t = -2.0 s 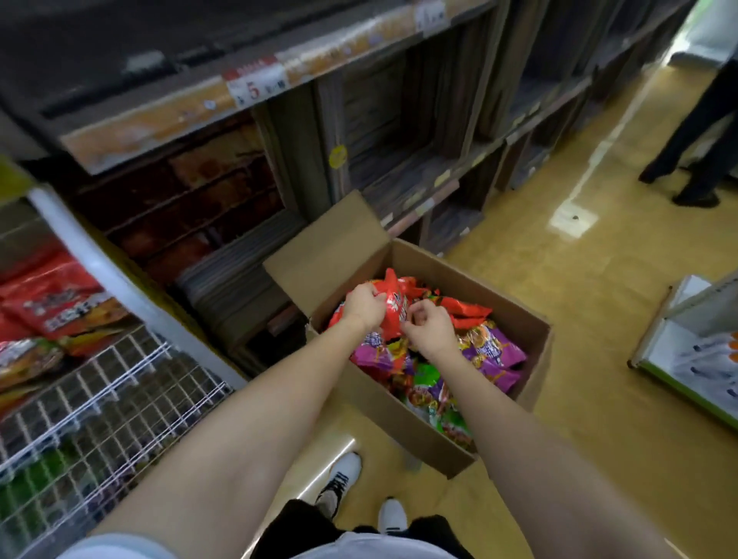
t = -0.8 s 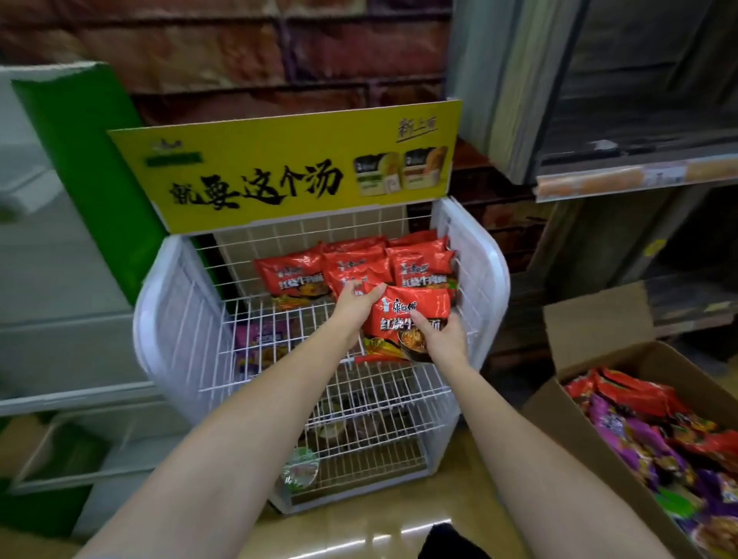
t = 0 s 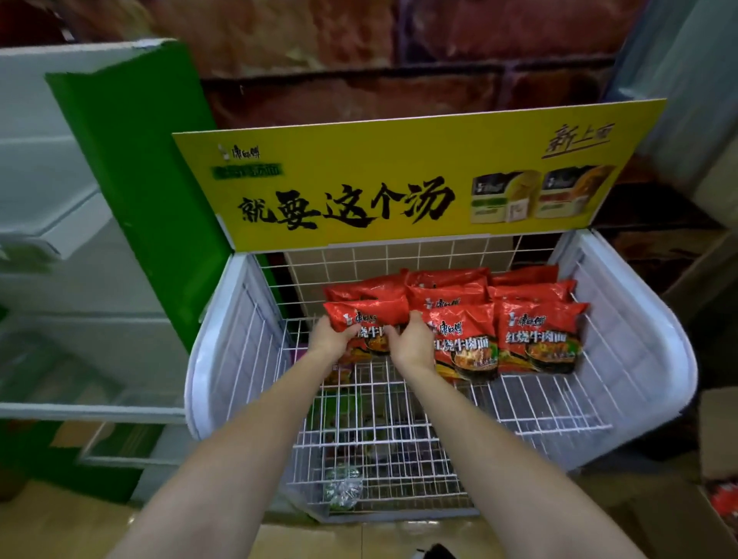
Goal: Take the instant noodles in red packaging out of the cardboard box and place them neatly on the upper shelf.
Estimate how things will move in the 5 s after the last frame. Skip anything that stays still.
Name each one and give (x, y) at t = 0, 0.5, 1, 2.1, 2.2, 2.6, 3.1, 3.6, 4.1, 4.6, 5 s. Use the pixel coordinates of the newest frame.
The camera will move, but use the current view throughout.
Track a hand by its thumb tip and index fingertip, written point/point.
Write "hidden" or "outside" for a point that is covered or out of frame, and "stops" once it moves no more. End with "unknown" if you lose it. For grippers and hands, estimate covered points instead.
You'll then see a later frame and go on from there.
red instant noodle packet: (368, 328) (371, 316) (366, 307) stops
left hand: (358, 324)/(348, 317) (357, 322)/(329, 318) (432, 359)/(430, 367) outside outside outside outside outside outside outside outside
right hand: (389, 324)/(398, 321) (382, 336)/(400, 316) (455, 375)/(462, 371) outside outside outside outside outside outside outside outside

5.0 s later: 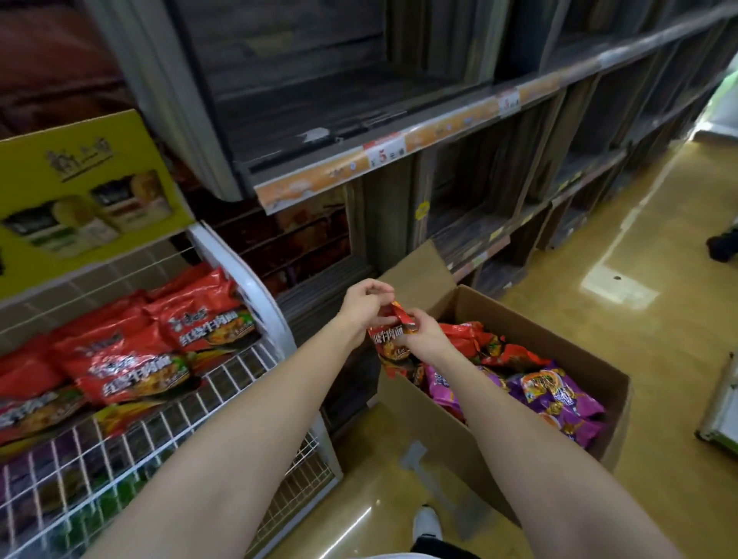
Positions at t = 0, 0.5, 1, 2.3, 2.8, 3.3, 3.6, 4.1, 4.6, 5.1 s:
red instant noodle packet: (393, 341) (365, 324) (291, 345) (45, 423) (51, 424) (53, 421) (53, 421) (42, 414) (16, 431) (16, 431)
left hand: (388, 298)/(393, 295) (339, 322)/(320, 318) (258, 358)/(248, 341) outside outside outside outside outside (136, 386)/(131, 390) (334, 346)/(332, 351)
right hand: (394, 342)/(397, 322) (364, 345)/(373, 323) (283, 356)/(298, 341) (76, 403)/(86, 379) (87, 416)/(123, 352) (108, 391)/(155, 345) (103, 392)/(153, 348) (105, 402)/(128, 391) (162, 379)/(176, 381) (354, 363)/(357, 369)

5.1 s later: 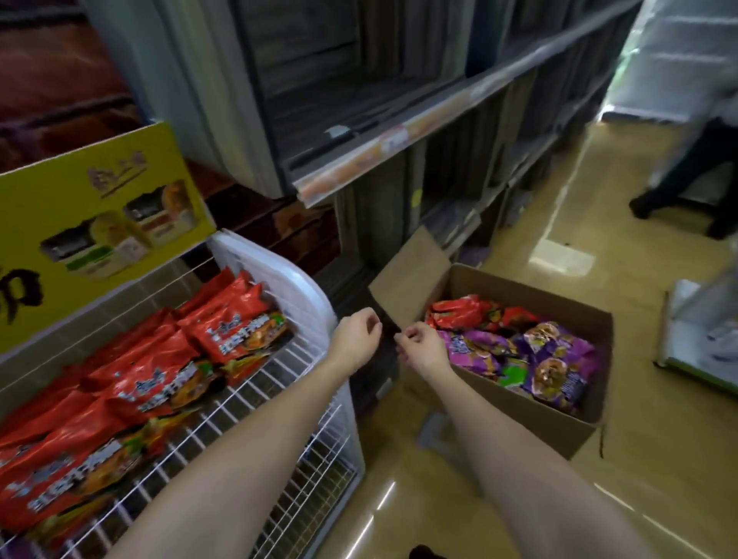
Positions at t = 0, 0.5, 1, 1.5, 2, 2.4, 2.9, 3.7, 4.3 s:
red instant noodle packet: (459, 319) (459, 319) (475, 310) (478, 312) (455, 282) (424, 291) (368, 359) (222, 374) (253, 340)
left hand: (380, 323)/(379, 328) (448, 315)/(446, 315) (467, 308)/(468, 307) (474, 310)/(473, 311) (450, 279)/(446, 267) (417, 273)/(415, 267) (362, 361)/(331, 336) (210, 368)/(170, 356) (252, 333)/(238, 322)
right hand: (397, 337)/(402, 342) (473, 334)/(478, 331) (488, 312)/(496, 309) (500, 310)/(502, 306) (477, 277)/(477, 275) (438, 288)/(437, 275) (380, 352)/(384, 342) (252, 354)/(265, 327) (270, 339)/(282, 326)

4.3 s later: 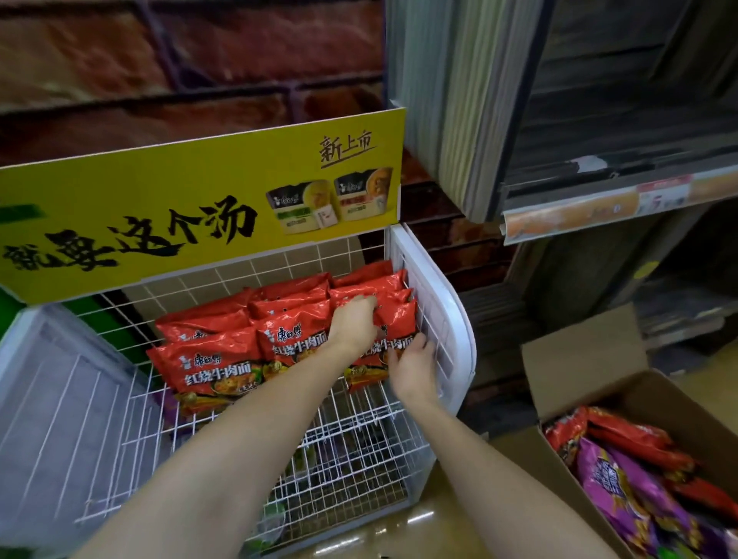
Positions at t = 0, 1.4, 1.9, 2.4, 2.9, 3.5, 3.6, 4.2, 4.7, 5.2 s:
red instant noodle packet: (577, 437) (577, 437) (577, 437) (577, 437) (584, 425) (587, 425) (593, 423) (655, 436) (604, 449) (525, 425)
left hand: (382, 335)/(376, 318) (482, 426)/(479, 418) (614, 469)/(610, 459) (606, 458)/(593, 449) (597, 445)/(580, 432) (602, 454)/(592, 438) (601, 446)/(597, 438) (627, 418)/(641, 415) (592, 442)/(576, 398) (510, 427)/(492, 395)
right hand: (395, 349)/(412, 342) (496, 442)/(499, 433) (655, 511)/(655, 507) (654, 508)/(654, 501) (612, 455)/(617, 451) (626, 461)/(629, 459) (634, 465)/(635, 461) (681, 484)/(684, 487) (633, 450)/(669, 453) (566, 423)/(576, 421)

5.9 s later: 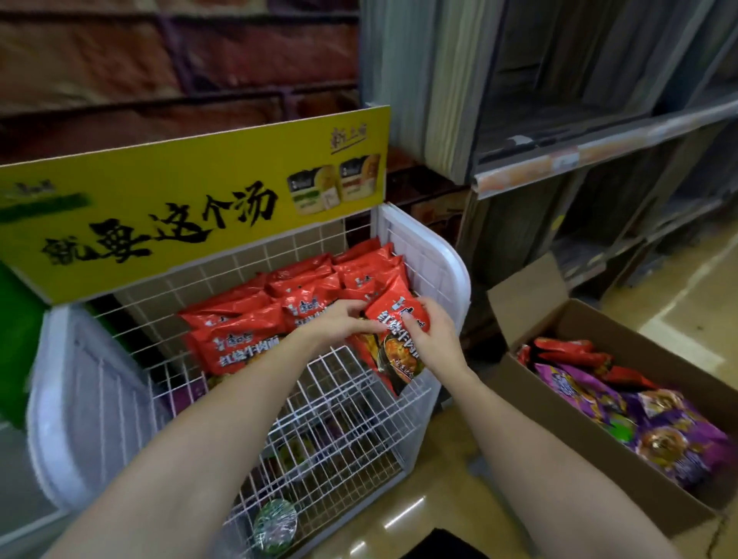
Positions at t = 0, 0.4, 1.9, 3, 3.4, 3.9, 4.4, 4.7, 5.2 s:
red instant noodle packet: (392, 333) (318, 310) (323, 327) stops
left hand: (389, 326)/(383, 315) (310, 322)/(299, 315) (320, 334)/(296, 346) (266, 356)/(265, 354) (331, 345)/(329, 357) (471, 343)/(467, 342) (574, 357)/(570, 356) (577, 358)/(573, 354) (550, 354)/(546, 345)
right hand: (403, 309)/(409, 302) (359, 320)/(376, 311) (350, 343)/(353, 330) (310, 353)/(316, 343) (363, 339)/(360, 336) (500, 350)/(500, 348) (604, 377)/(604, 374) (605, 380)/(604, 375) (577, 359)/(584, 355)

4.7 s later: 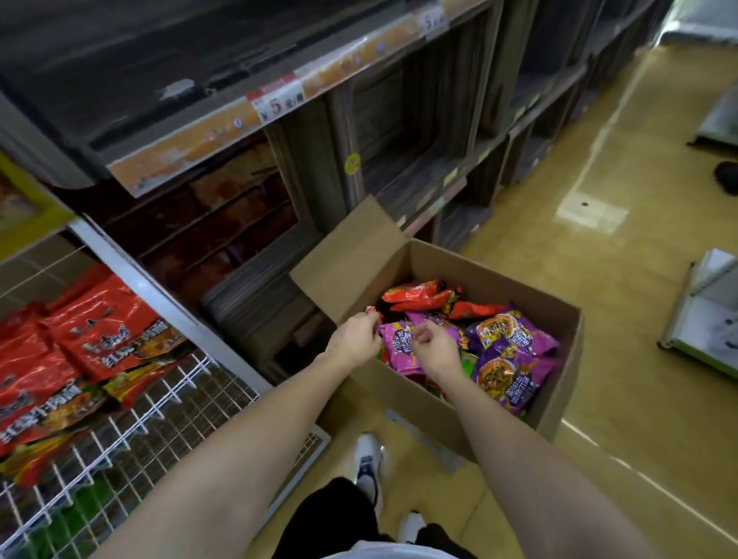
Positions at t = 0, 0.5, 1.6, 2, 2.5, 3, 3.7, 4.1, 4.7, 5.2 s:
red instant noodle packet: (375, 320) hidden (387, 296) (393, 308) (374, 315) (309, 350) (117, 429) (20, 440) outside outside
left hand: (375, 333)/(376, 327) (380, 318)/(382, 305) (377, 289)/(383, 286) (375, 282)/(378, 280) (333, 297)/(337, 297) (295, 363)/(274, 348) (73, 457)/(75, 434) outside outside outside
right hand: (413, 344)/(414, 337) (404, 317)/(415, 307) (432, 312)/(432, 307) (410, 318)/(412, 306) (393, 302)/(403, 314) (310, 352)/(336, 322) (79, 442)/(118, 406) outside/(40, 414) outside outside

